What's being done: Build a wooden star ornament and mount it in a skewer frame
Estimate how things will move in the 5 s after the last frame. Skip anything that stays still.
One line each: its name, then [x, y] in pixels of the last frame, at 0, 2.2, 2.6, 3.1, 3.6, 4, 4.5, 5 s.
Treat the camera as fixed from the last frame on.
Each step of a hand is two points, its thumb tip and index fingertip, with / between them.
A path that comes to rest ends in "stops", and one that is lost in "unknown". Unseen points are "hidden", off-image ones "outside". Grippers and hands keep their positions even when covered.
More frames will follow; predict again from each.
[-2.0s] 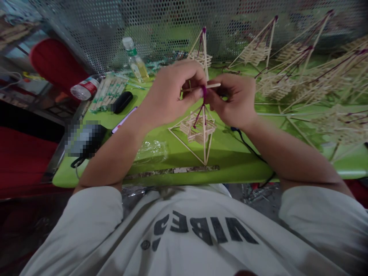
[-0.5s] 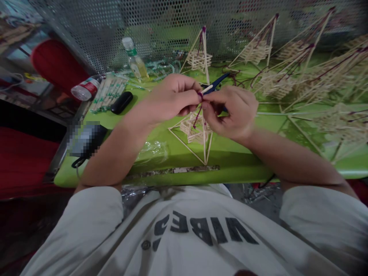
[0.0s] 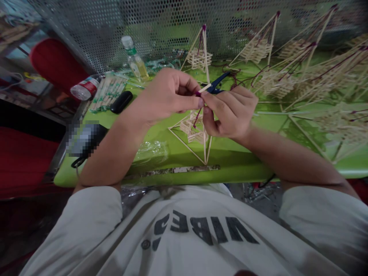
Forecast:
wooden skewer: [204, 89] [184, 105] hidden hidden hidden [158, 120] stops
purple yarn: [199, 96] [204, 96] [204, 95] [205, 96] [204, 97] [209, 100] stops
left hand: [205, 104]/[203, 102] [188, 98]/[191, 92] [217, 85]/[208, 101] [208, 95]/[207, 97] [211, 99]/[205, 104] [209, 105]/[209, 107] [211, 100]/[209, 108] [215, 102]/[206, 111]
right hand: [206, 110]/[195, 98] [208, 93]/[203, 96] [212, 83]/[208, 87] [206, 100]/[208, 101] [202, 112]/[215, 107] [206, 112]/[209, 108] [213, 104]/[204, 100] [214, 101]/[214, 107]

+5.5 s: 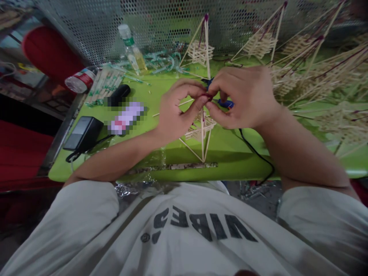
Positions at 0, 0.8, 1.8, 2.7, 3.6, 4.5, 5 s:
wooden skewer: [156, 115] [156, 115] [156, 115] [156, 115] [156, 115] [156, 115] [173, 108]
purple yarn: [209, 97] [206, 95] [210, 93] [208, 89] [209, 90] [212, 86] [210, 88]
left hand: [211, 94]/[204, 99] [214, 94]/[203, 100] [218, 94]/[207, 97] [206, 92]/[206, 98] [222, 93]/[205, 98] [212, 85]/[210, 88] [168, 112]/[167, 105]
right hand: [209, 104]/[212, 99] [214, 96]/[198, 96] [206, 98]/[214, 96] [209, 90]/[215, 89] [205, 95]/[215, 91] [212, 91]/[213, 88] [210, 91]/[213, 90]

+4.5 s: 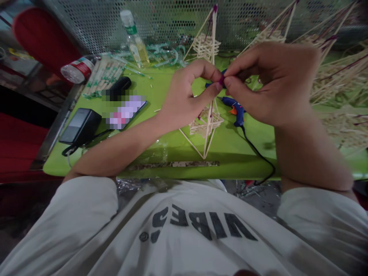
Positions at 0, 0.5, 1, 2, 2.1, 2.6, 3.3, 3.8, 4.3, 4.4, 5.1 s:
wooden skewer: [158, 111] [176, 104] [179, 85] [199, 71] [199, 76] [207, 83] [205, 84] [206, 82] [205, 81] [205, 80] [205, 83]
left hand: [221, 81]/[218, 84] [170, 108]/[169, 100] [175, 89]/[164, 88] [181, 67]/[186, 75] [179, 73]/[186, 80] [183, 78]/[189, 86] [184, 79]/[190, 90] [186, 77]/[190, 88] [188, 77]/[194, 91] [189, 79]/[195, 91] [192, 81]/[193, 90]
right hand: [222, 87]/[223, 84] [219, 87]/[222, 86] [219, 87]/[221, 85] [221, 85]/[222, 86] [221, 84]/[222, 86] [224, 83]/[224, 85] [226, 82]/[227, 85] [231, 79]/[227, 81] [231, 81]/[229, 81] [228, 84]/[228, 83] [227, 86]/[223, 87]

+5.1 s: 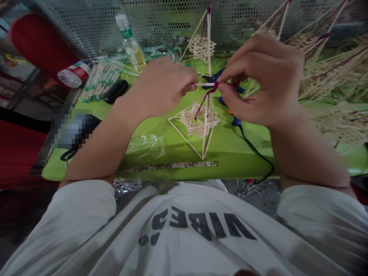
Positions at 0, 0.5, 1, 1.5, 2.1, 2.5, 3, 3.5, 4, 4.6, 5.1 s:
wooden skewer: [201, 84] [200, 83] [202, 83] [198, 84] [198, 87] [196, 88] [197, 89] [198, 91] [198, 91] [193, 85] [193, 86]
purple yarn: [214, 87] [215, 85] [218, 83] [215, 84] [215, 86] [214, 85] [216, 83] [217, 84] [217, 85] [212, 80] [216, 80]
left hand: [188, 82]/[189, 91] [182, 88]/[190, 93] [193, 87]/[193, 97] [214, 87]/[202, 89] [216, 84]/[203, 91] [210, 91]/[199, 97] [209, 90]/[199, 97] [211, 92]/[196, 100] [210, 91]/[195, 101] [221, 87]/[202, 88] [222, 91]/[207, 88]
right hand: [222, 87]/[219, 88] [214, 86]/[215, 83] [214, 94]/[211, 78] [213, 88]/[211, 85] [218, 81]/[216, 92] [220, 82]/[218, 91] [221, 81]/[219, 89] [220, 79]/[219, 88] [220, 76]/[222, 91] [199, 99]/[212, 94] [196, 94]/[222, 100]

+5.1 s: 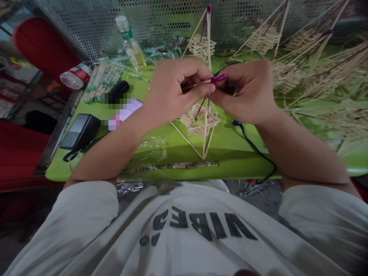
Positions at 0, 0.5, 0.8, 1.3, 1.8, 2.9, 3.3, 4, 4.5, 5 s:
wooden skewer: [193, 86] [196, 85] [197, 85] [198, 86] [203, 83] [199, 83] [198, 85] [203, 74] [210, 75] [211, 72]
purple yarn: [215, 80] [217, 81] [218, 83] [218, 85] [212, 81] [210, 80] [211, 81] [209, 77] [208, 83] [207, 80]
left hand: [222, 91]/[207, 88] [217, 85]/[211, 86] [221, 87]/[211, 87] [222, 92]/[213, 88] [224, 93]/[215, 88] [226, 91]/[209, 91] [216, 83]/[205, 94] [220, 82]/[211, 87] [215, 79]/[209, 84] [203, 98]/[216, 66]
right hand: [195, 94]/[222, 100] [194, 95]/[227, 98] [195, 91]/[223, 99] [195, 94]/[223, 99] [197, 91]/[228, 100] [207, 86]/[210, 89] [217, 79]/[215, 88] [217, 80]/[210, 81] [220, 76]/[217, 73] [205, 94]/[207, 82]

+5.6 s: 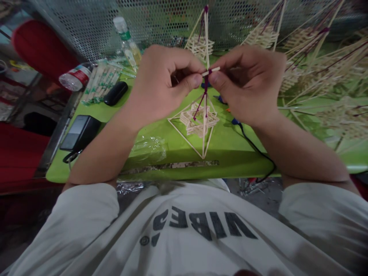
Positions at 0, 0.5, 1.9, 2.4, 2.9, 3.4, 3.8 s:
wooden skewer: [204, 74] [202, 72] [186, 75] [186, 76] [213, 69] [196, 76] [195, 74]
left hand: [211, 79]/[200, 86] [204, 82]/[206, 80] [204, 72]/[206, 80] [202, 69]/[204, 81] [220, 67]/[208, 81] [210, 79]/[205, 86] [189, 80]/[195, 74]
right hand: [209, 74]/[208, 77] [212, 73]/[211, 83] [221, 66]/[212, 63] [196, 91]/[208, 98] [216, 73]/[212, 59] [222, 72]/[208, 70] [216, 69]/[209, 75]

